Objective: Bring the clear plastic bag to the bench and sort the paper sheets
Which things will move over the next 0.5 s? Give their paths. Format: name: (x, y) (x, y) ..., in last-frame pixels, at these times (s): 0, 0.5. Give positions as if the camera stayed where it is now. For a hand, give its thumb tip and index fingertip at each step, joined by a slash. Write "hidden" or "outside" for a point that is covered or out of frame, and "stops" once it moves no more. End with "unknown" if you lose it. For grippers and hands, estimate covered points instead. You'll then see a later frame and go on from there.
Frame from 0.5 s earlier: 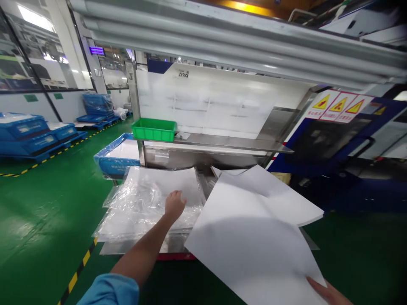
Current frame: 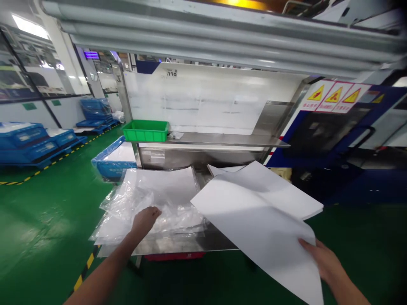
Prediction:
clear plastic bag: (146, 210) (129, 233)
left hand: (160, 211)/(158, 215) (119, 272)/(132, 262)

